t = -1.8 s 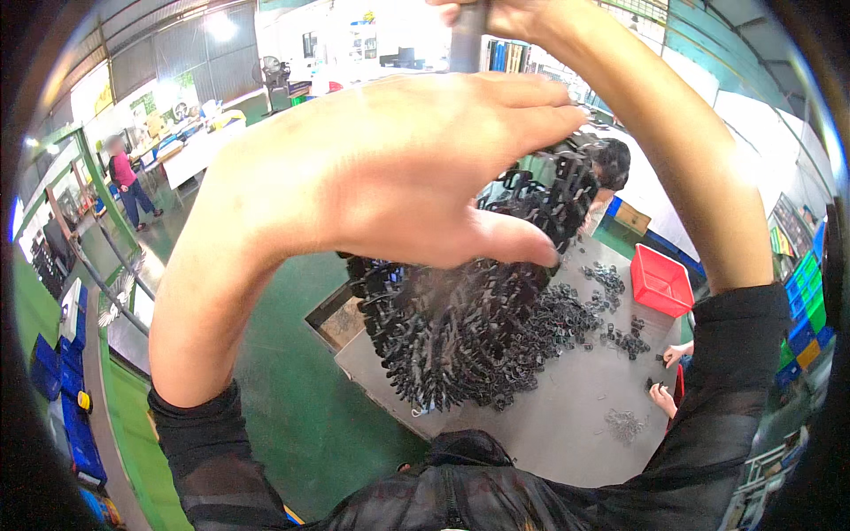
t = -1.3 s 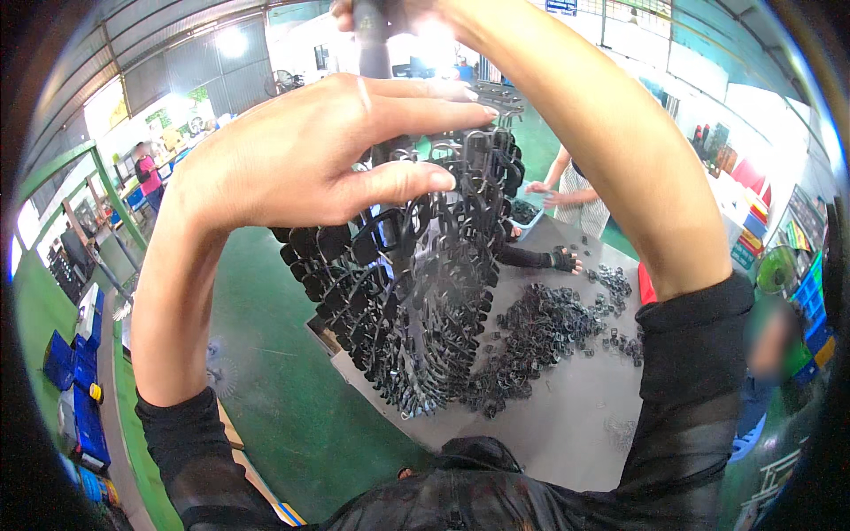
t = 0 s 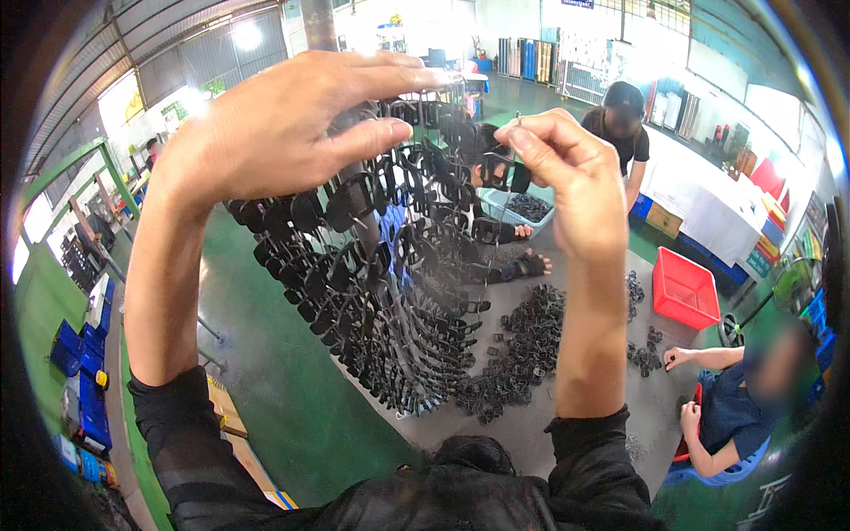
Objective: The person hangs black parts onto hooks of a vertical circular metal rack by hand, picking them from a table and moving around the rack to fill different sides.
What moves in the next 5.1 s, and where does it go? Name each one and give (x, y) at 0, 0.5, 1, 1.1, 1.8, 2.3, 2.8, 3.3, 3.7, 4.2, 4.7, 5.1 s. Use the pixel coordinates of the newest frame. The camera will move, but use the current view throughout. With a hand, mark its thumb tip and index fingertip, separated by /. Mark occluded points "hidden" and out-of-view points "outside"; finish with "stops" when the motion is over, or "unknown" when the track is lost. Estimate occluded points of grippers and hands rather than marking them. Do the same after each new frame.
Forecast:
circular metal rack with central pole: (375, 242) (371, 248) (369, 250) (366, 250) (388, 257) (390, 248) (406, 260) (396, 260) (396, 259) (403, 262) (417, 266) (421, 272)
wire string of black buckles: hidden hidden (463, 256) (461, 256) (521, 275) hidden hidden hidden hidden hidden hidden hidden
wire string of black buckles: hidden hidden hidden hidden hidden hidden (503, 252) (556, 270) hidden hidden hidden hidden
left hand: (394, 130)/(436, 81) (393, 142)/(434, 83) (424, 163)/(441, 74) (432, 155)/(443, 81) (415, 141)/(458, 77) (403, 151)/(455, 72) (436, 138)/(490, 94) (408, 122)/(461, 82) (458, 149)/(497, 82) (456, 111)/(484, 89) (453, 146)/(456, 123) (474, 142)/(486, 120)
right hand: (515, 133)/(511, 136) (576, 135)/(575, 128) (460, 118)/(467, 113) (456, 117)/(464, 111) (577, 138)/(565, 138) (503, 139)/(508, 124) (516, 120)/(511, 114) (615, 164)/(614, 159) (508, 137)/(515, 125) (513, 122)/(505, 131) (528, 130)/(525, 126) (538, 128)/(524, 127)

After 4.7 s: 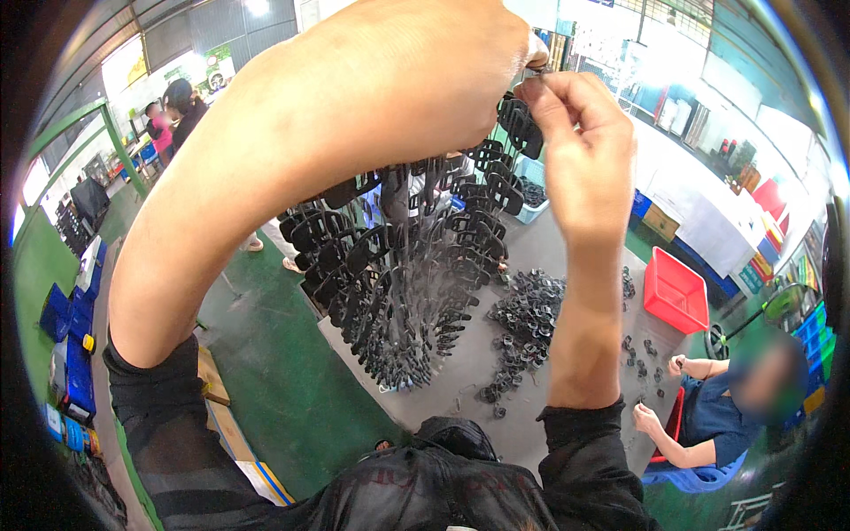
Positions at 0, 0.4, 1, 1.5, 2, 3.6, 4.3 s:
circular metal rack with central pole: (401, 219) (405, 225) (397, 209) (410, 202) (396, 204) (436, 194) (419, 200)
wire string of black buckles: (494, 239) (501, 244) (567, 257) hidden hidden hidden hidden
wire string of black buckles: hidden hidden hidden (500, 215) (525, 243) hidden hidden
left hand: (451, 93)/(456, 74) (473, 88)/(488, 71) (425, 56)/(477, 30) (475, 72)/(509, 38) (435, 42)/(483, 31) (490, 55)/(531, 45) (485, 58)/(505, 40)
right hand: (533, 94)/(531, 91) (544, 91)/(529, 90) (612, 158)/(618, 156) (520, 92)/(529, 88) (593, 117)/(591, 111) (542, 97)/(548, 93) (618, 128)/(621, 130)

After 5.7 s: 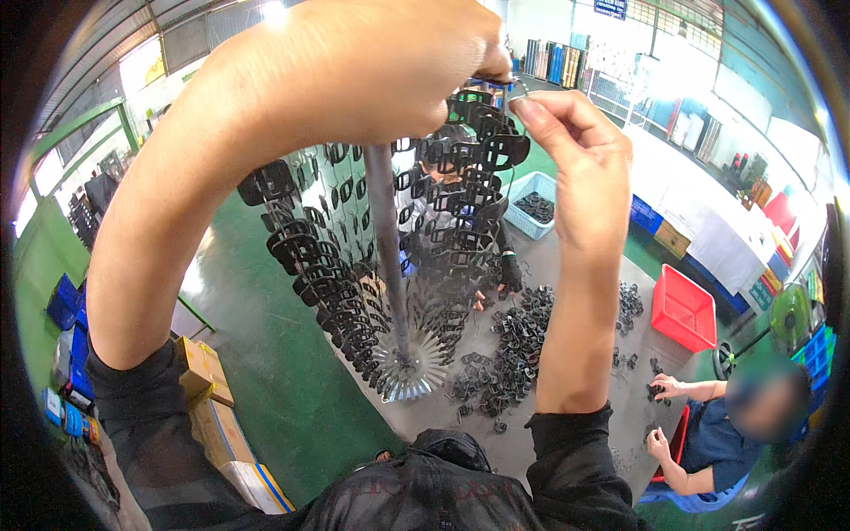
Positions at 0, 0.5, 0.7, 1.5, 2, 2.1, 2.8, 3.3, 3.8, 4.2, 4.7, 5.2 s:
circular metal rack with central pole: (386, 226) (395, 233) (384, 236) (376, 226) (377, 233) (372, 238) (378, 227) (384, 228) (375, 234) (393, 231) (371, 238) (378, 244)
wire string of black buckles: (487, 232) (552, 263) (575, 270) hidden hidden hidden hidden hidden hidden hidden hidden hidden
wire string of black buckles: hidden hidden hidden hidden hidden (482, 243) (582, 278) hidden hidden hidden hidden hidden
wire string of black buckles: hidden hidden hidden hidden hidden hidden hidden (477, 236) (578, 271) hidden hidden hidden
wire string of black buckles: hidden hidden hidden hidden hidden hidden hidden hidden hidden (480, 242) (554, 253) hidden
left hand: (419, 82)/(460, 81) (441, 86)/(510, 78) (421, 72)/(523, 66) (417, 66)/(476, 61) (418, 93)/(487, 63) (430, 96)/(487, 69) (419, 80)/(489, 50) (406, 76)/(432, 77) (401, 72)/(471, 55) (424, 97)/(437, 89) (369, 68)/(446, 53) (411, 81)/(489, 65)
right hand: (515, 102)/(512, 101) (626, 158)/(614, 148) (646, 171)/(653, 166) (552, 120)/(545, 126) (540, 129)/(547, 125) (507, 123)/(517, 125) (607, 161)/(617, 167) (491, 89)/(497, 88) (616, 147)/(622, 146) (490, 96)/(501, 100) (603, 138)/(604, 139) (477, 123)/(489, 123)

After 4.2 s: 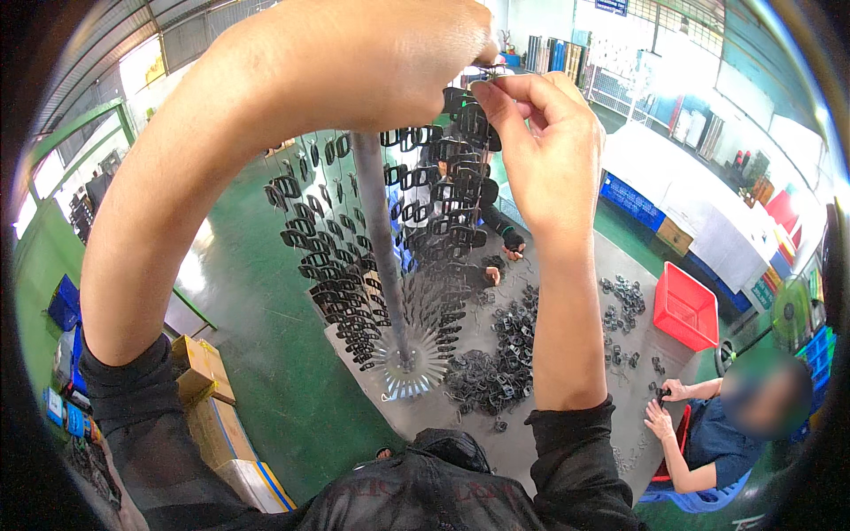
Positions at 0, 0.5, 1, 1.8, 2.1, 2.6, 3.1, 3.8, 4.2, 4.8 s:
circular metal rack with central pole: (380, 226) (360, 234) (366, 239) (364, 226) (364, 220) (366, 227) (362, 233) (352, 242) (368, 243) (365, 253)
wire string of black buckles: (471, 236) (549, 248) hidden hidden hidden hidden hidden hidden hidden hidden
wire string of black buckles: hidden hidden (462, 243) (545, 259) hidden hidden hidden hidden hidden hidden
wire string of black buckles: hidden hidden hidden hidden hidden hidden hidden hidden (465, 247) (551, 283)
left hand: (407, 91)/(423, 84) (356, 65)/(432, 48) (395, 76)/(474, 58) (381, 69)/(450, 61) (385, 85)/(449, 54) (386, 84)/(432, 86) (370, 78)/(455, 55) (363, 77)/(438, 55) (395, 94)/(472, 64) (395, 100)/(463, 57)
right hand: (478, 90)/(491, 94) (597, 132)/(598, 133) (466, 117)/(479, 117) (596, 152)/(605, 168) (540, 131)/(548, 128) (482, 112)/(486, 115) (568, 138)/(577, 132) (584, 139)/(586, 146) (497, 122)/(508, 118) (602, 161)/(612, 158)

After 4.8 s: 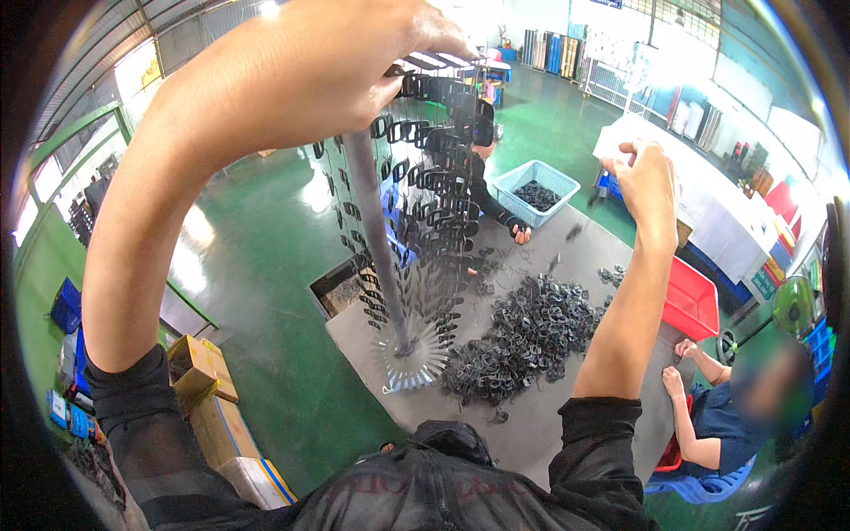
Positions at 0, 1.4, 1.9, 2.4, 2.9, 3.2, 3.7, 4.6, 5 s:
circular metal rack with central pole: (372, 219) (360, 209) (356, 214) (355, 219) (356, 221) (357, 209) (349, 198) (349, 208) (355, 210)
wire string of black buckles: hidden (453, 219) (503, 236) hidden hidden hidden hidden hidden hidden
wire string of black buckles: hidden hidden hidden (452, 226) (521, 249) hidden hidden hidden hidden
left hand: (400, 76)/(463, 39) (387, 84)/(450, 41) (356, 71)/(409, 48) (365, 83)/(435, 42) (367, 59)/(432, 39) (384, 78)/(431, 49) (355, 61)/(410, 43) (364, 60)/(425, 34) (406, 79)/(443, 38)
right hand: (600, 143)/(610, 141) (474, 106)/(489, 92) (528, 104)/(534, 113) (482, 102)/(495, 98) (568, 122)/(574, 131) (533, 109)/(546, 99) (526, 102)/(529, 106) (565, 115)/(568, 115) (491, 98)/(504, 89)

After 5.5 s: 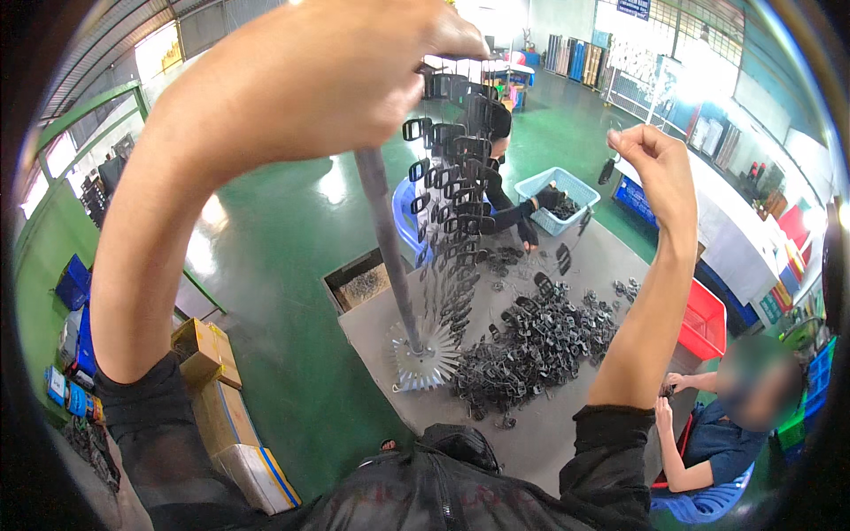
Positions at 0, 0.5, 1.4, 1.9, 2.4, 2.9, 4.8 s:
circular metal rack with central pole: (384, 223) (362, 229) (398, 228) (400, 224) (385, 226) (408, 236) (395, 242)
left hand: (405, 73)/(469, 43) (406, 87)/(385, 82) (428, 79)/(436, 72) (472, 87)/(466, 53) (418, 70)/(433, 62) (440, 92)/(448, 77) (425, 65)/(477, 40)
right hand: (602, 141)/(606, 141) (473, 79)/(478, 71) (512, 95)/(514, 89) (548, 110)/(551, 101) (604, 131)/(606, 130) (513, 87)/(518, 83) (605, 131)/(609, 129)

